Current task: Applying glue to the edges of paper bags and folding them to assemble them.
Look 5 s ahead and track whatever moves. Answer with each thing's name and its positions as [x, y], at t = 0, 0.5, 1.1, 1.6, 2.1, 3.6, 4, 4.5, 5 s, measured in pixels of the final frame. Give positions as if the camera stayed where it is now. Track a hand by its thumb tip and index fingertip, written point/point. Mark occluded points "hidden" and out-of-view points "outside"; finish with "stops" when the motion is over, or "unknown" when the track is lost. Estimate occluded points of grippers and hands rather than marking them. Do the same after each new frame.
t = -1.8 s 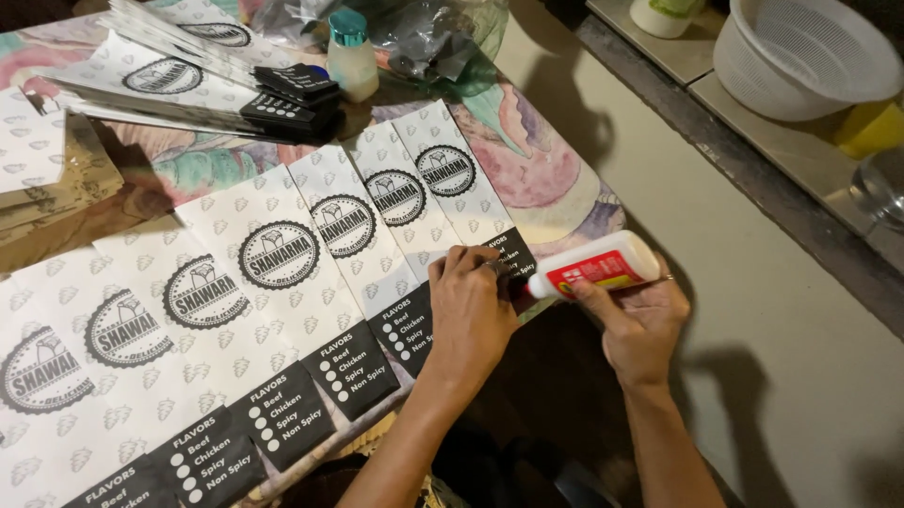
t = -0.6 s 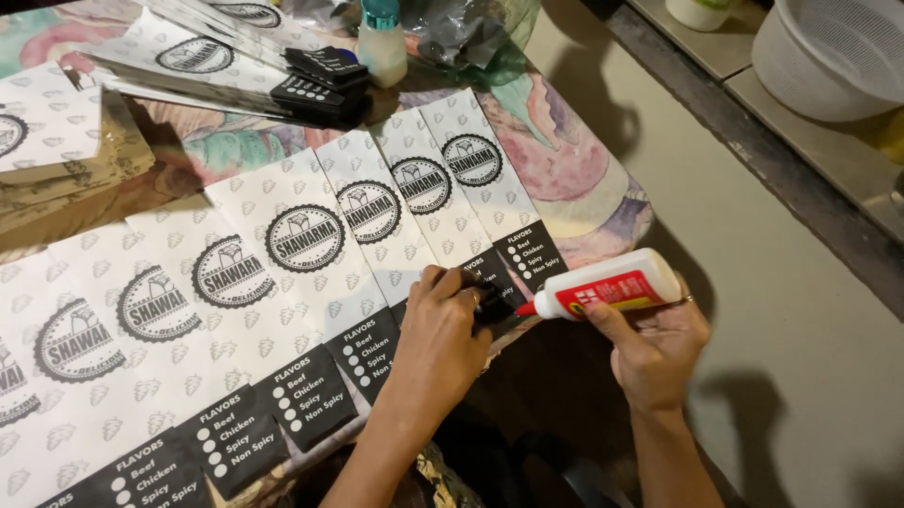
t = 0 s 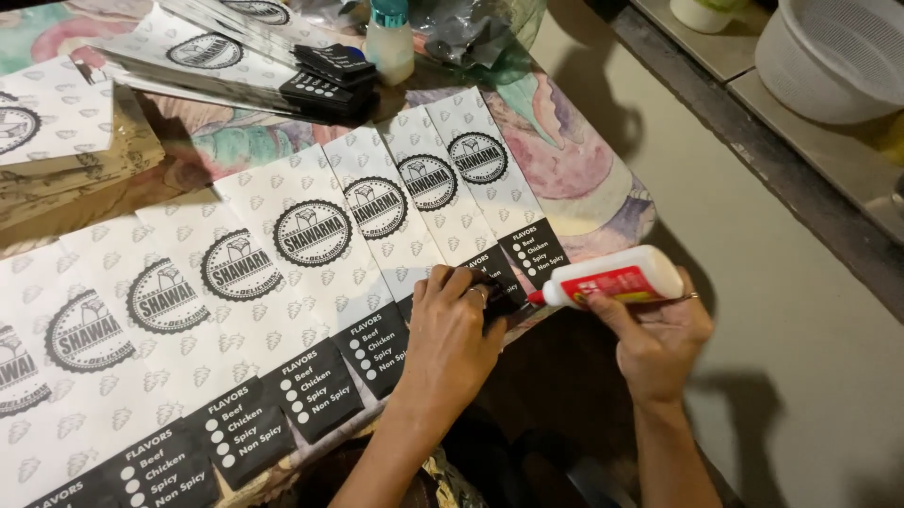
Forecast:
white glue bottle with red nozzle: [610, 281] [567, 298] [622, 288] [530, 323] [574, 311] [447, 361] [514, 338] [483, 348] [493, 344]
left hand: [496, 319]/[482, 305] [464, 319]/[482, 296] [452, 322]/[448, 315] [433, 365]/[448, 324] [449, 348]/[443, 325] [400, 407]/[392, 360] [390, 387]/[393, 356] [359, 390]/[393, 357] [316, 410]/[319, 399]
right hand: [589, 294]/[628, 270] [553, 313]/[580, 288] [613, 300]/[626, 308] [510, 348]/[541, 306] [557, 327]/[588, 298] [429, 395]/[461, 346] [500, 362]/[535, 313] [467, 371]/[496, 327] [478, 366]/[520, 293]

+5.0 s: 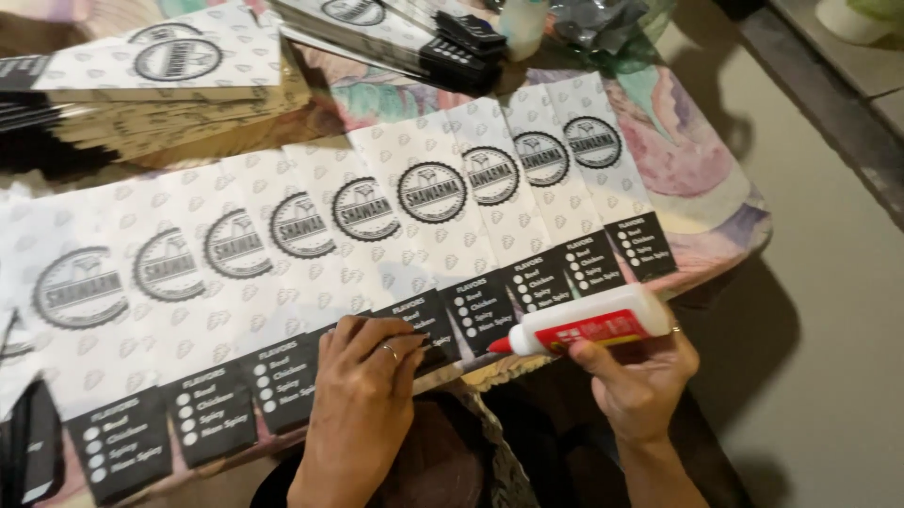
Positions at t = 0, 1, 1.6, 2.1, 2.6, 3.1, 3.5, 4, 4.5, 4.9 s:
white glue bottle with red nozzle: [590, 323] [550, 333] [539, 328] [494, 340] [471, 338] [434, 354] [465, 348] [469, 343] [466, 341] [473, 337]
left hand: [417, 352]/[421, 343] [426, 368]/[418, 342] [398, 370]/[419, 345] [363, 385]/[357, 372] [368, 389]/[359, 365] [376, 405]/[358, 362] [362, 385]/[355, 364] [325, 389]/[352, 369] [300, 402]/[295, 392] [317, 399]/[320, 383]
right hand: [575, 341]/[624, 278] [534, 353]/[567, 322] [524, 348]/[555, 311] [479, 365]/[515, 330] [454, 365]/[483, 329] [416, 385]/[442, 346] [448, 377]/[477, 338] [455, 365]/[486, 329] [457, 362]/[481, 325] [461, 356]/[491, 315]

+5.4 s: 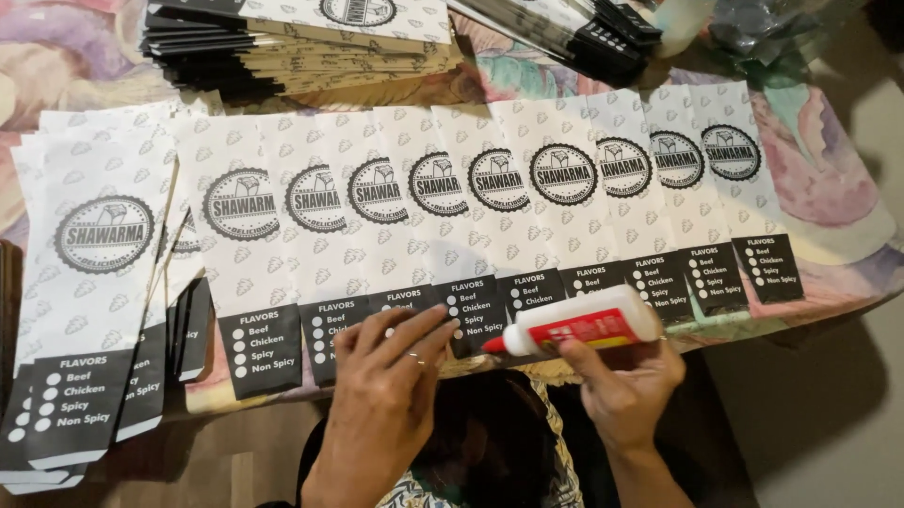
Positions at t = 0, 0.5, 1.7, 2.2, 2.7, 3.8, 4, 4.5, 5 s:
white glue bottle with red nozzle: [579, 325] [601, 327] [512, 336] [557, 332] [469, 336] [399, 356] [452, 351] [424, 341] [301, 357]
left hand: [442, 358]/[455, 321] [413, 349]/[412, 341] [408, 355]/[410, 344] [385, 368]/[411, 344] [350, 382]/[346, 349] [313, 382]/[338, 351] [311, 380]/[338, 350] [257, 379]/[251, 361] [244, 414]/[252, 362]
right hand: [566, 343]/[589, 321] [591, 345]/[621, 315] [495, 361]/[530, 329] [546, 350]/[571, 325] [454, 363]/[489, 320] [379, 396]/[410, 341] [430, 382]/[462, 337] [406, 371]/[452, 315] [280, 399]/[306, 346]

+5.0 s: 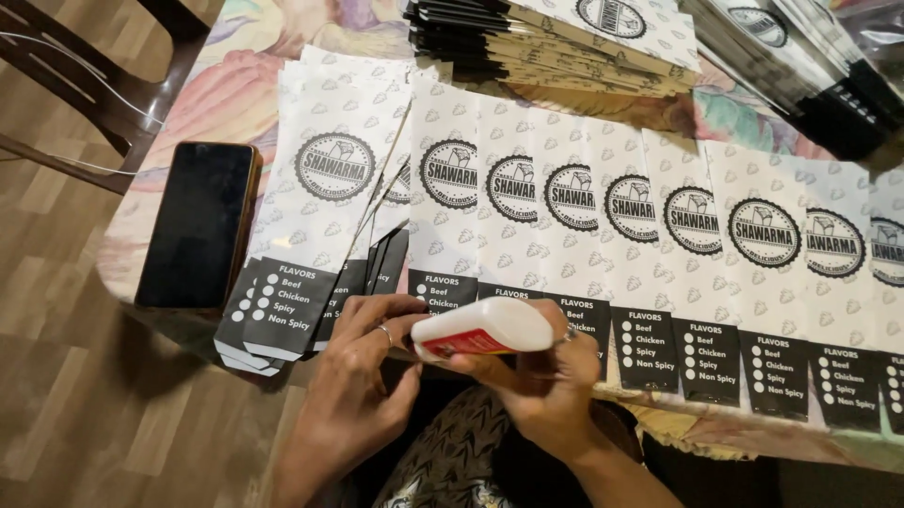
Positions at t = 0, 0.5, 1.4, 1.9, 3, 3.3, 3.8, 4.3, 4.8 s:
white glue bottle with red nozzle: [482, 330] [541, 341] [790, 370] outside outside stops
left hand: [411, 364]/[429, 319] [428, 340]/[428, 318] [393, 340]/[432, 322] [792, 408]/[805, 402] outside outside outside outside outside
right hand: [458, 363]/[488, 322] [521, 371]/[555, 337] [808, 396]/[811, 375] outside outside outside outside outside outside

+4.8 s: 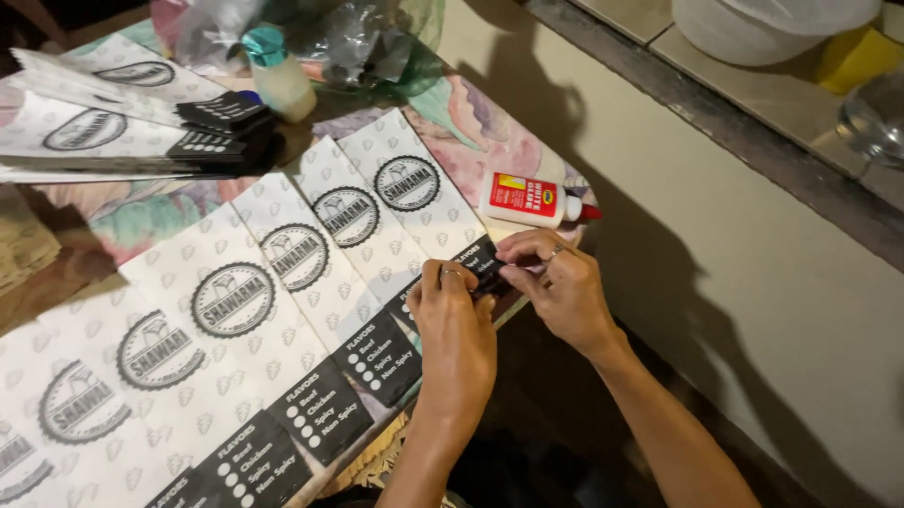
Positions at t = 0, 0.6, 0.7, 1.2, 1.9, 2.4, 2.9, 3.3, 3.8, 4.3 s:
left hand: [485, 303]/[479, 288] [473, 353]/[491, 297] [462, 356]/[483, 311] [438, 359]/[429, 334] [432, 361]/[436, 347] [426, 353]/[438, 356] [431, 348]/[428, 340] [450, 333]/[432, 323] [436, 351]/[433, 330] [395, 415]/[375, 405]
right hand: [501, 266]/[507, 261] [520, 256]/[502, 251] [519, 259]/[497, 253] [470, 339]/[451, 318] [476, 330]/[471, 323] [467, 314]/[471, 323] [449, 319]/[459, 295] [456, 310]/[462, 301] [455, 314]/[457, 301] [431, 377]/[414, 353]

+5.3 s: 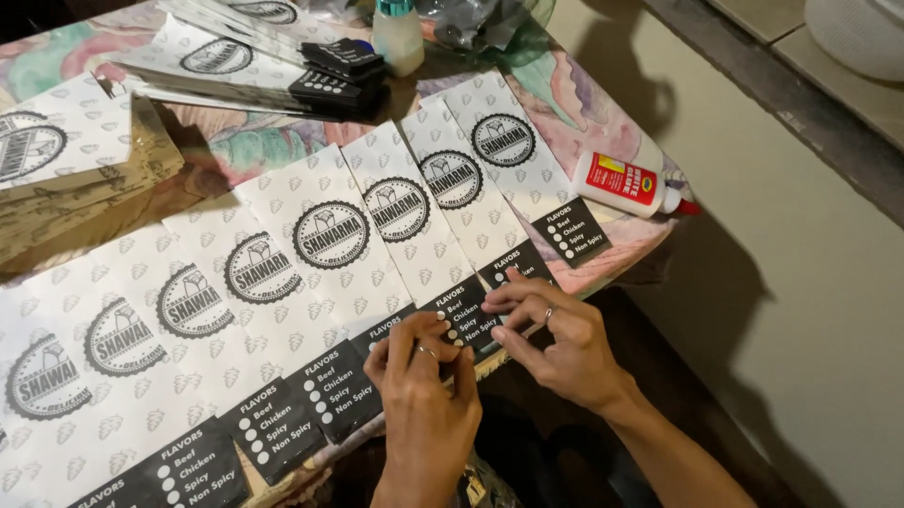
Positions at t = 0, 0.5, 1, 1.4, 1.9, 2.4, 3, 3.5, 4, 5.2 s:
left hand: [464, 353]/[458, 356] [457, 361]/[456, 345] [464, 359]/[460, 331] [455, 363]/[461, 337] [412, 403]/[393, 377] [416, 407]/[403, 400] [402, 391]/[387, 385] [411, 370]/[388, 367] [405, 408]/[397, 395] [347, 426]/[338, 433]
right hand: [490, 330]/[502, 333] [487, 319]/[489, 313] [492, 317]/[490, 317] [481, 326]/[483, 307] [443, 393]/[425, 366] [446, 379]/[439, 373] [411, 371]/[419, 348] [428, 355]/[422, 356] [444, 353]/[421, 351] [371, 409]/[377, 411]

